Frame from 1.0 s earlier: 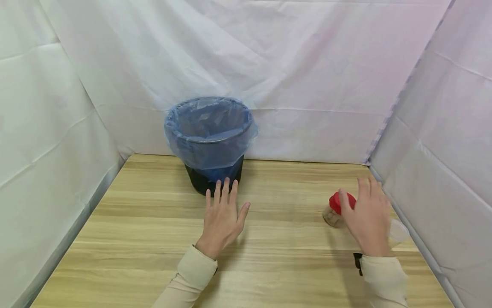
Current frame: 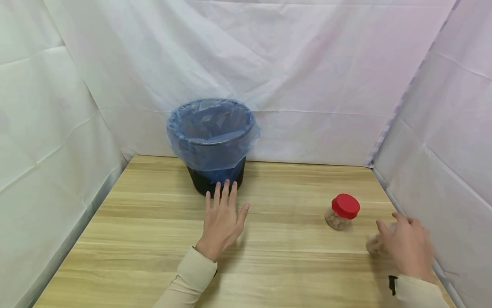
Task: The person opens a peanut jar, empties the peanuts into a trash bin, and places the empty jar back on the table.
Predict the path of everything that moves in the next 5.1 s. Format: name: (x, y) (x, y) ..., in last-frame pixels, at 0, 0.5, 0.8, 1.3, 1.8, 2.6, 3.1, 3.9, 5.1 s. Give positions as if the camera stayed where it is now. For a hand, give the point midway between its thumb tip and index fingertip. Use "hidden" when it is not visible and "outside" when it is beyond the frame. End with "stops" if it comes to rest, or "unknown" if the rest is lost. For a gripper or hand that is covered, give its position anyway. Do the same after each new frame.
clear plastic jar: (378, 243) (379, 243) (373, 242) (345, 231) (300, 220) (261, 213) (261, 212) stops
translucent white lid: (396, 231) (394, 229) (388, 230) (365, 223) (314, 214) (269, 209) stops
peanuts: (374, 246) (374, 246) (367, 245) (338, 233) (292, 223) (256, 214) stops
right hand: (389, 219) (392, 225) (386, 227) (354, 215) (307, 208) (262, 206) (261, 206) (267, 204) (267, 202)

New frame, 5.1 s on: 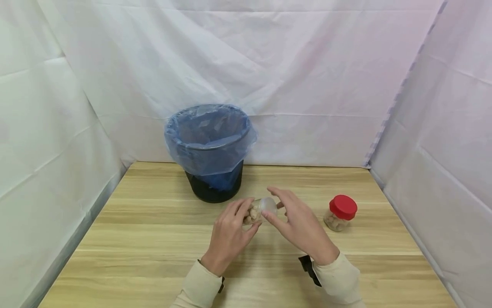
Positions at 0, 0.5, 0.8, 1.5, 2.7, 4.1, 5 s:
translucent white lid: (268, 208) (269, 212) (269, 211) (271, 213) (273, 215) (272, 216) (278, 209)
right hand: (265, 204) (265, 213) (265, 209) (266, 214) (266, 216) (269, 219) (272, 210)

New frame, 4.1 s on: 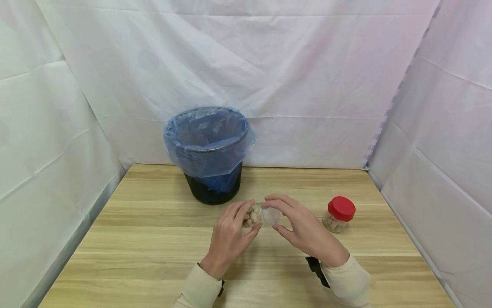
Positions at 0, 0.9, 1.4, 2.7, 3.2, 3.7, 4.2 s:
clear plastic jar: (255, 216) (254, 213) (250, 208) (242, 204) (224, 190) (205, 170) (186, 149)
translucent white lid: (270, 216) (276, 210) (294, 204) (299, 223) stops
peanuts: (251, 217) (249, 216) (243, 212) (235, 207) (217, 193) (196, 174) (177, 152)
left hand: (257, 215) (256, 214) (249, 209) (241, 205) (221, 189) (200, 169) (182, 148)
right hand: (268, 220) (270, 210) (289, 203) (295, 226) (288, 201) (265, 165) (249, 126)

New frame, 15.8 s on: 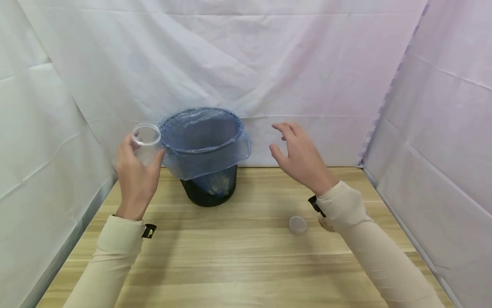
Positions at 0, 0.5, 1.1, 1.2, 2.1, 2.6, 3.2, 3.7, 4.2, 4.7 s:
clear plastic jar: hidden (147, 169) (144, 193) (144, 195) (148, 212) stops
jar with red lid: (326, 223) (326, 223) (326, 223) (326, 223) (326, 223) (326, 223) (326, 223) (326, 223) (332, 209) (329, 211)

